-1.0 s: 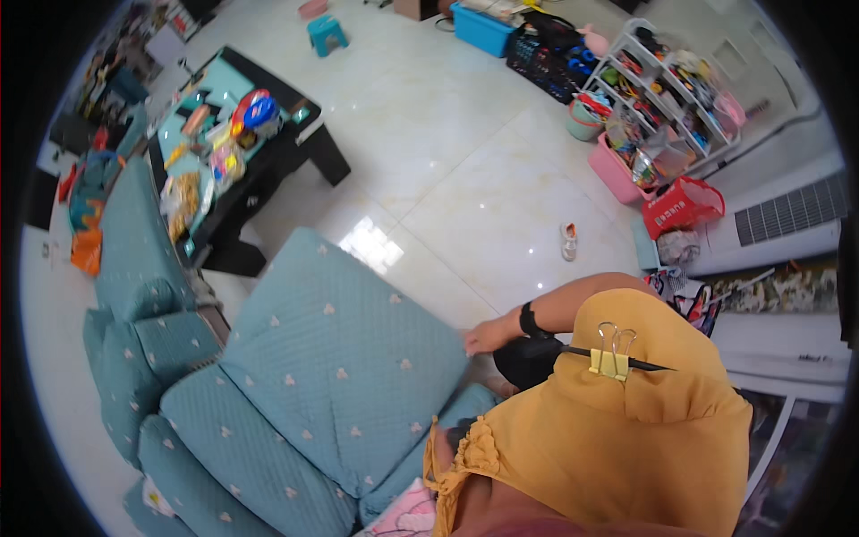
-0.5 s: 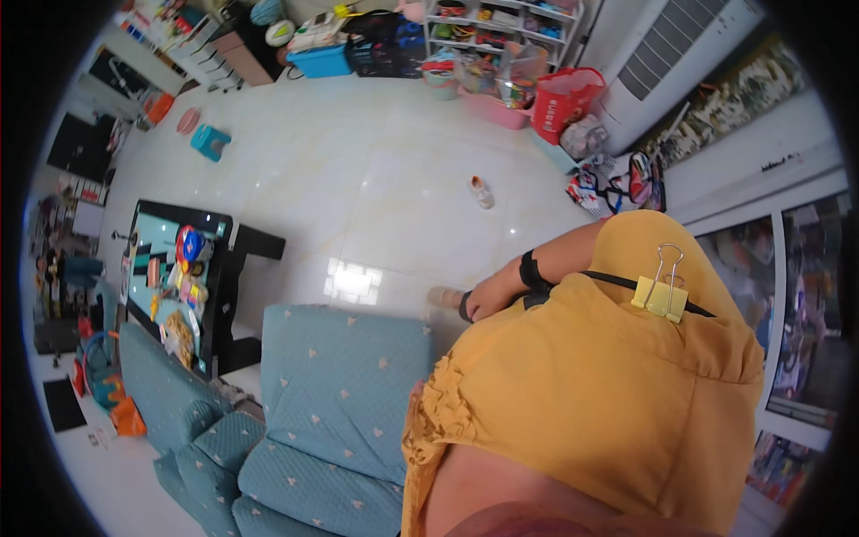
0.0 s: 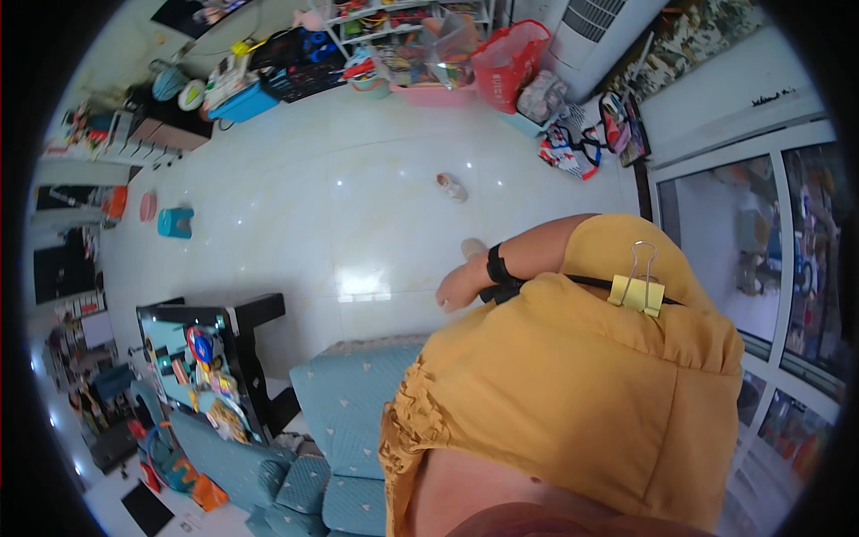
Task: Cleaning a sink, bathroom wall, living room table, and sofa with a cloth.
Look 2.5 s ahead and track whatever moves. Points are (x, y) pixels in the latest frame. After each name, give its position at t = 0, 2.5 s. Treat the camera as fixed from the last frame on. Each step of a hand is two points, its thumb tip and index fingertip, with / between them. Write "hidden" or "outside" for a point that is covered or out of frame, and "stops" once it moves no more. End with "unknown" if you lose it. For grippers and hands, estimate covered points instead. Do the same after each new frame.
left hand: (411, 380)/(411, 375) (473, 75)/(469, 90)
right hand: (450, 307)/(448, 305) (545, 125)/(552, 117)

